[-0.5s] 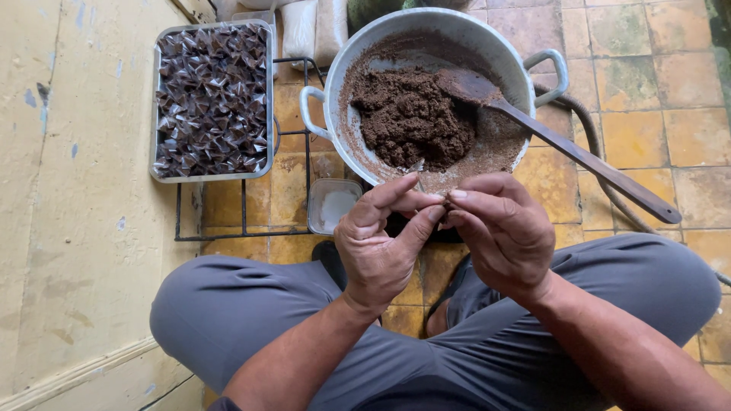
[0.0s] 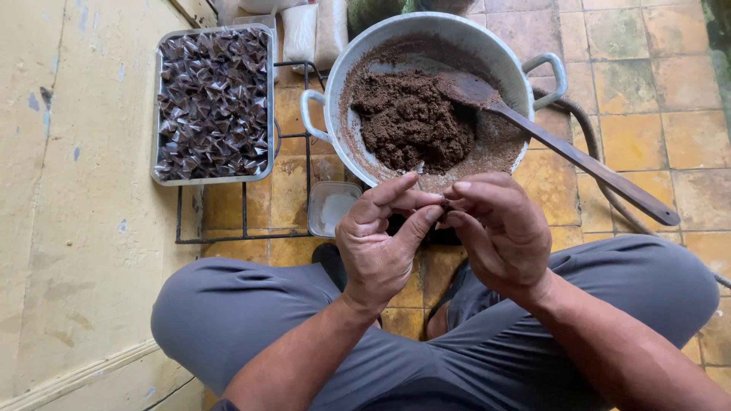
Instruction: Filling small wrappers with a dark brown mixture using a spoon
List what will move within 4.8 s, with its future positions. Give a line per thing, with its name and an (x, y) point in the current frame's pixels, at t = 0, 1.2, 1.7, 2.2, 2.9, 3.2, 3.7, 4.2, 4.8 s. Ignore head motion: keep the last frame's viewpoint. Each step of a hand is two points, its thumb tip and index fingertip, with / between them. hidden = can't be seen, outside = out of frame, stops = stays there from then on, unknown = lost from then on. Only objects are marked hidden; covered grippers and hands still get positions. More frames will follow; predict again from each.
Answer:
small clear wrapper filled with brown mixture: (445, 205) (447, 202) (447, 205) (450, 205) (446, 200) (446, 196) (446, 196) (436, 186) (188, 86)
left hand: (441, 210)/(415, 174) (436, 209)/(434, 201) (438, 213)/(437, 202) (442, 213)/(441, 203) (437, 206)/(434, 198) (438, 213)/(428, 191) (441, 209)/(433, 200) (424, 191)/(421, 183) (188, 86)/(182, 83)
right hand: (453, 214)/(458, 186) (467, 210)/(475, 184) (458, 212)/(458, 196) (458, 212)/(459, 200) (460, 207)/(457, 191) (464, 200)/(461, 189) (462, 199)/(460, 189) (478, 184)/(463, 160) (492, 175)/(488, 148)

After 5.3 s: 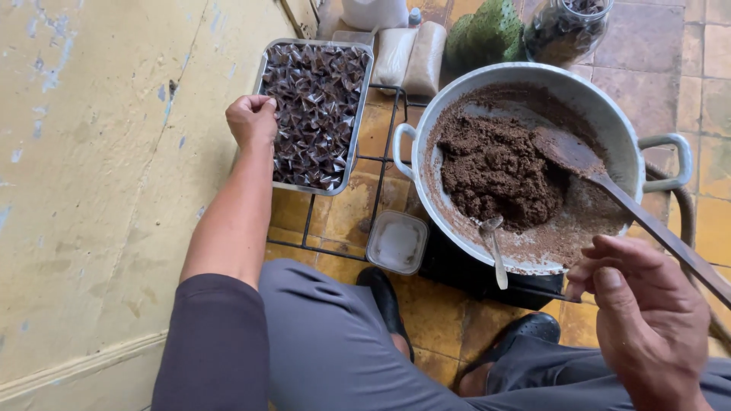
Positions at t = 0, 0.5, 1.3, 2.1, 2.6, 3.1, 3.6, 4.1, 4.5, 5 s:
left hand: (272, 103)/(272, 102) (258, 98)/(252, 94) (341, 214)/(341, 213) (398, 242)/(388, 230) (388, 237)/(395, 236) (410, 237)/(400, 232) (392, 237)/(393, 223) (396, 231)/(386, 228) (388, 223)/(383, 221) (382, 218)/(383, 218)
right hand: (605, 272)/(601, 241) (582, 275)/(585, 243) (698, 246)/(730, 214) (670, 263)/(689, 252) (648, 268)/(664, 257) (637, 266)/(652, 255) (629, 264)/(639, 254) (623, 264)/(635, 253) (626, 264)/(635, 252) (613, 265)/(620, 250)

